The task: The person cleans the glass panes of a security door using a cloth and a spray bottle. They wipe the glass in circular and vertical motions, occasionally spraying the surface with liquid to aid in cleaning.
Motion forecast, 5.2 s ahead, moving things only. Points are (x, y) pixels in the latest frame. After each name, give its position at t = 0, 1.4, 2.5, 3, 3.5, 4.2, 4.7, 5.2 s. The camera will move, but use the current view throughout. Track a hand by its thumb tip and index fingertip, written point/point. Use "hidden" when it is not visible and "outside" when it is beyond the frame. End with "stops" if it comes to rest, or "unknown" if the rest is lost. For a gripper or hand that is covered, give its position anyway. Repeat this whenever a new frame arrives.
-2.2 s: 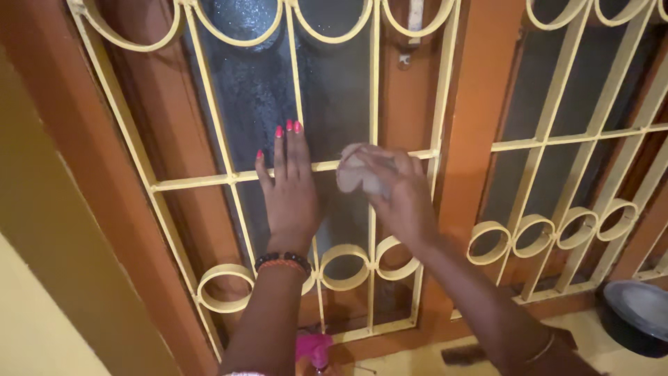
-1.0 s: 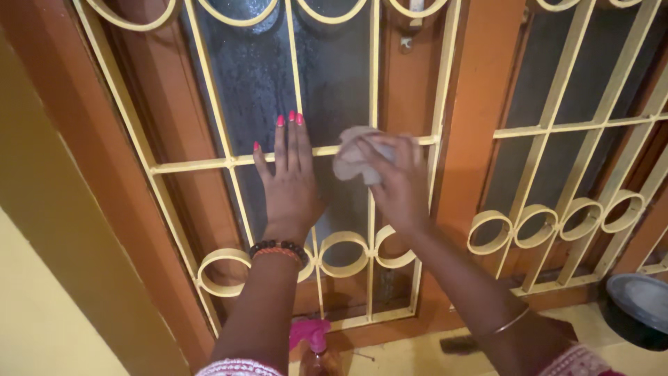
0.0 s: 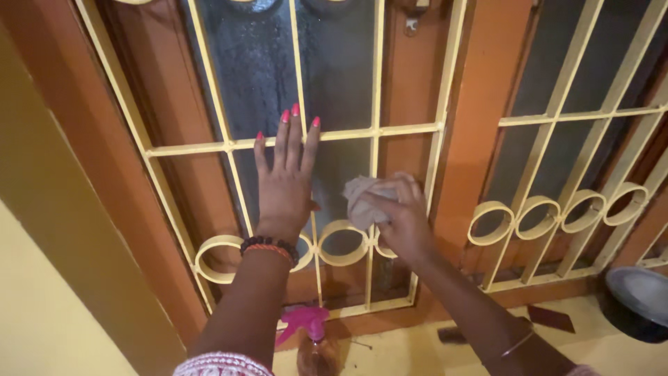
grey cleaning cloth: (368, 201) (368, 199) (369, 181) (367, 144) (368, 144) (364, 149) (368, 152) (372, 212)
left hand: (318, 209)/(314, 120) (319, 223)/(313, 125) (318, 223)/(313, 129) (319, 221)/(313, 128) (316, 222)/(312, 128) (314, 224)/(313, 129) (304, 186)/(313, 126) (302, 178)/(314, 125)
right hand: (381, 219)/(362, 195) (378, 218)/(359, 197) (379, 195)/(362, 175) (377, 160)/(360, 137) (383, 166)/(363, 138) (375, 167)/(355, 148) (381, 173)/(355, 153) (379, 230)/(356, 215)

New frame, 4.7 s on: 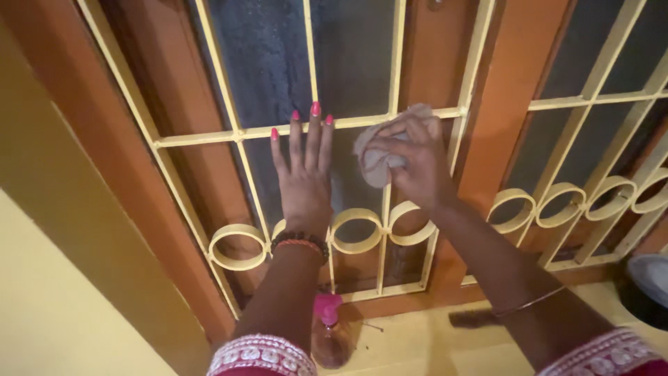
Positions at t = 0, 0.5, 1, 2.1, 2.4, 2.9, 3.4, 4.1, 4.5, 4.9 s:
grey cleaning cloth: (384, 148) (387, 209) (380, 179) (384, 211) (387, 157) (384, 211) (381, 181) (382, 176) (389, 198) (382, 190)
right hand: (397, 170)/(370, 150) (393, 227)/(369, 213) (390, 195)/(371, 172) (389, 228)/(370, 210) (400, 181)/(377, 160) (392, 232)/(371, 217) (386, 189)/(371, 178) (388, 187)/(374, 166) (396, 209)/(379, 198) (391, 204)/(377, 185)

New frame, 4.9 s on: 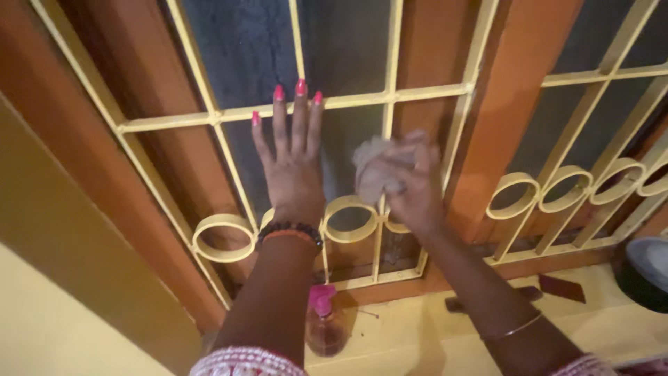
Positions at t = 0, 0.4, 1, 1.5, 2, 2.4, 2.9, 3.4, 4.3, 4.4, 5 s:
grey cleaning cloth: (379, 168) (371, 204) (321, 262) (327, 283) (333, 256) (325, 259) (320, 262) (341, 224) (434, 154) (460, 138) (544, 9)
spray bottle with pink trigger: (325, 322) (325, 322) (325, 322) (318, 304) (331, 316) (331, 315) (327, 315) (311, 299) (400, 167) (431, 152) (507, 80)
left hand: (294, 165)/(317, 90) (326, 197)/(298, 115) (320, 302)/(275, 268) (330, 292)/(285, 281) (342, 305)/(324, 268) (341, 309)/(328, 269) (341, 314)/(324, 271) (330, 277)/(312, 239) (432, 82)/(376, 67) (479, 64)/(406, 46) (595, 49)/outside
right hand: (389, 183)/(373, 163) (385, 211)/(367, 191) (334, 263)/(309, 244) (321, 302)/(312, 267) (324, 259)/(318, 240) (316, 261)/(314, 253) (315, 268)/(314, 255) (330, 237)/(330, 203) (401, 179)/(400, 72) (422, 170)/(410, 79) (477, 50)/(469, 11)

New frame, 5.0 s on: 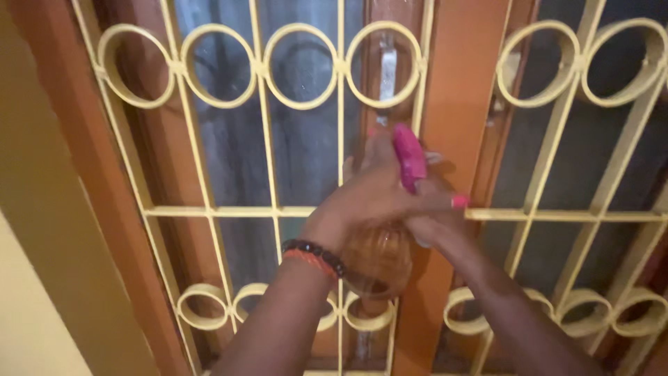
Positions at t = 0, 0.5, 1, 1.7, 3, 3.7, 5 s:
grey cleaning cloth: (428, 172) (363, 152) (313, 144) (222, 135) (194, 125) (324, 137) (391, 151)
spray bottle with pink trigger: (386, 219) (372, 195) (328, 192) (239, 179) (208, 171) (343, 184) (409, 194)
left hand: (447, 207)/(409, 144) (311, 118)/(283, 38) (288, 107)/(242, 20) (269, 113)/(235, 22) (218, 115)/(153, 18) (312, 103)/(258, 15) (354, 106)/(325, 39)
right hand: (382, 193)/(382, 167) (364, 149)/(372, 136) (308, 136)/(327, 133) (220, 126)/(223, 112) (197, 120)/(204, 92) (330, 129)/(346, 122) (398, 147)/(405, 107)

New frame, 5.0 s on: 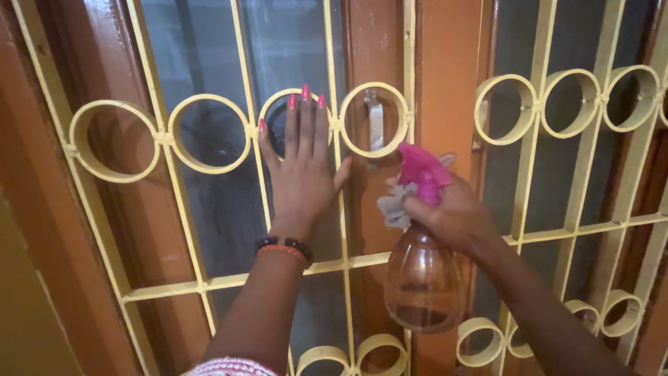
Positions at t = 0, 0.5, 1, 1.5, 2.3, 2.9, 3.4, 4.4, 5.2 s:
grey cleaning cloth: (399, 204) (414, 227) (422, 272) (390, 316) (269, 342) outside outside outside (265, 369)
spray bottle with pink trigger: (425, 245) (439, 276) (446, 327) outside outside outside outside outside outside
left hand: (350, 162)/(319, 103) (351, 192)/(315, 131) (337, 246)/(293, 190) (305, 311)/(262, 253) (241, 332)/(229, 273) (217, 374)/(223, 328) outside outside outside/(239, 347)
right hand: (407, 200)/(404, 160) (424, 225)/(427, 185) (431, 274)/(441, 265) (394, 316)/(404, 299) (277, 351)/(291, 345) outside outside outside (273, 375)/(258, 358)

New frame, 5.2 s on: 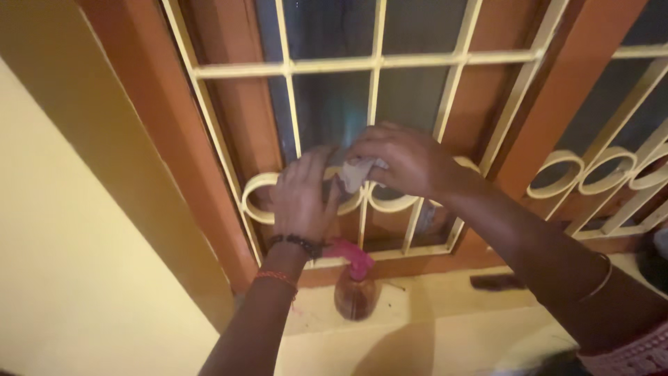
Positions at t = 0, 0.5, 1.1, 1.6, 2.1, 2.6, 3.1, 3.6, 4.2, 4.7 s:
grey cleaning cloth: (358, 171) (379, 19) outside outside outside outside outside outside outside outside
left hand: (336, 185)/(329, 149) (365, 60)/outside outside outside outside outside outside outside outside outside
right hand: (367, 177)/(351, 160) (401, 27)/outside outside outside outside outside outside outside outside outside

